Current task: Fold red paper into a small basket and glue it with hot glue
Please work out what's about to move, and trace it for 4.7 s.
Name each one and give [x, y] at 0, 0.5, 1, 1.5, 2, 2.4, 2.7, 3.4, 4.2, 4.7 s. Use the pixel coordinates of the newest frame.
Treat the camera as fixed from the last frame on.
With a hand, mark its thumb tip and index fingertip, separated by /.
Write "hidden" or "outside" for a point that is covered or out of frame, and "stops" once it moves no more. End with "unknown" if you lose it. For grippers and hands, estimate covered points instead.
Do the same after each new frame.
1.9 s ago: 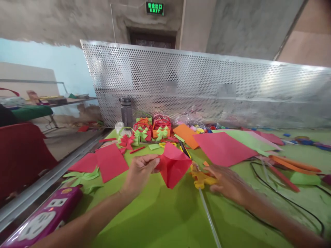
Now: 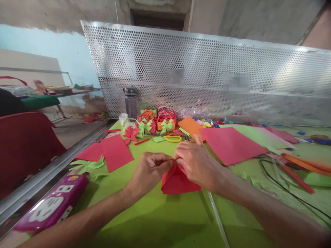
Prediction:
red folded paper basket: [177, 180] [176, 182] [176, 186] [173, 186] [172, 189] [171, 189] [171, 188] [170, 185] [167, 185] [167, 189]
left hand: [173, 163]/[175, 170] [170, 160]/[176, 163] [172, 162]/[172, 168] [170, 162]/[173, 167] [170, 161]/[170, 169] [170, 160]/[170, 167] [170, 161]/[170, 168] [172, 162]/[167, 165] [169, 168]/[164, 172] [170, 174]/[164, 177]
right hand: [179, 158]/[180, 167] [181, 158]/[177, 165] [179, 159]/[181, 167] [176, 160]/[177, 167] [172, 160]/[178, 166] [172, 158]/[179, 166] [171, 158]/[180, 166] [171, 158]/[177, 165] [172, 145]/[167, 155] [176, 159]/[175, 170]

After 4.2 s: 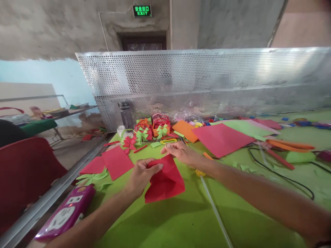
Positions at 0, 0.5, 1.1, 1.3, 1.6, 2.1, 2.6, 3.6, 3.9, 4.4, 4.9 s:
red folded paper basket: [165, 180] [165, 184] [165, 188] [164, 190] [166, 192] [167, 200] [167, 198] [168, 192] [167, 195] [166, 198] [168, 195]
left hand: [165, 166]/[161, 171] [166, 172]/[162, 176] [168, 171]/[167, 175] [166, 169]/[166, 176] [168, 173]/[166, 180] [166, 181]/[165, 188] [166, 178]/[165, 184] [163, 170]/[157, 184] [165, 172]/[158, 186] [166, 175]/[159, 188] [164, 172]/[157, 187]
right hand: [164, 146]/[163, 156] [170, 157]/[171, 168] [168, 173]/[172, 174] [168, 172]/[173, 173] [167, 174]/[171, 175] [167, 181]/[172, 183] [169, 180]/[172, 182] [170, 172]/[177, 178] [168, 173]/[171, 180] [167, 179]/[169, 183] [169, 173]/[172, 180]

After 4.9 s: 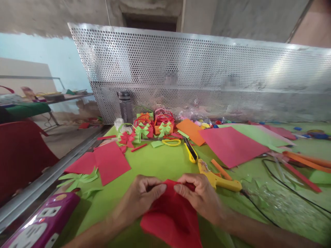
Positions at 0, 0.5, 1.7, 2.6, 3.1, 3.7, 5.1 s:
red folded paper basket: [171, 215] [179, 211] [175, 207] [174, 190] [164, 185] stops
left hand: [168, 184]/[157, 201] [166, 180]/[161, 200] [168, 186]/[165, 198] [167, 183]/[160, 200] [161, 176]/[151, 192] [158, 181]/[152, 196] [162, 173]/[168, 176]
right hand: [173, 185]/[176, 192] [176, 181]/[178, 187] [176, 182]/[179, 189] [180, 166]/[177, 169] [171, 205]/[166, 196] [167, 213]/[165, 211] [164, 211]/[174, 213]

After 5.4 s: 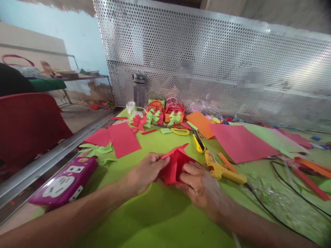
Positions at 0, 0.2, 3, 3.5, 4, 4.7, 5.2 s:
red folded paper basket: [176, 165] [177, 168] [187, 163] [186, 165] [186, 166] [185, 164] [188, 163]
left hand: [177, 156]/[176, 167] [179, 160]/[176, 172] [177, 174]/[173, 184] [176, 177]/[174, 186] [172, 181]/[170, 189] [177, 170]/[178, 180] [180, 176]/[184, 184]
right hand: [176, 184]/[182, 189] [175, 192]/[180, 188] unknown

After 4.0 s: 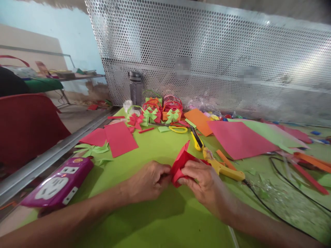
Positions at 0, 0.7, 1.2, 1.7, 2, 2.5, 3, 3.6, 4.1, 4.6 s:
red folded paper basket: [183, 164] [181, 162] [185, 161] [176, 152] [178, 150] [175, 148] [175, 155] [176, 159] [184, 154] [177, 157]
left hand: [169, 179]/[167, 188] [173, 169]/[174, 179] [176, 175]/[180, 182] [176, 173]/[174, 167] [166, 162]/[168, 157] [162, 161]/[160, 158] [163, 164]/[166, 160] [164, 167]/[165, 165] [163, 154]/[165, 144] [182, 178]/[178, 180]
right hand: [178, 178]/[179, 185] [176, 179]/[177, 184] [178, 174]/[175, 177] [176, 175]/[171, 160] [206, 135]/[205, 126] [191, 150]/[191, 160] [186, 155]/[199, 171] [186, 155]/[198, 166] [191, 149]/[205, 159] [186, 152]/[199, 166]

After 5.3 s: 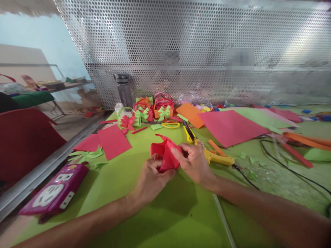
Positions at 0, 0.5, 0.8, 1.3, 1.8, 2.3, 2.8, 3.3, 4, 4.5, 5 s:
red folded paper basket: [166, 153] [165, 151] [164, 148] [161, 148] stops
left hand: [174, 171]/[164, 179] [171, 169]/[165, 178] [166, 165]/[159, 175] [163, 164]/[152, 173] [164, 165]/[155, 174] [165, 166]/[161, 177] [167, 169]/[161, 179] [164, 167]/[158, 176] [165, 169]/[157, 179] [166, 170]/[160, 181] [168, 172]/[167, 183]
right hand: [174, 149]/[185, 160] [174, 150]/[184, 159] [173, 151]/[177, 139] [172, 161]/[167, 158] [173, 163]/[171, 160] [173, 164]/[172, 162] [170, 162]/[172, 162] [175, 162]/[169, 159] [175, 162]/[169, 161] [175, 161]/[168, 157] [168, 162]/[167, 158]

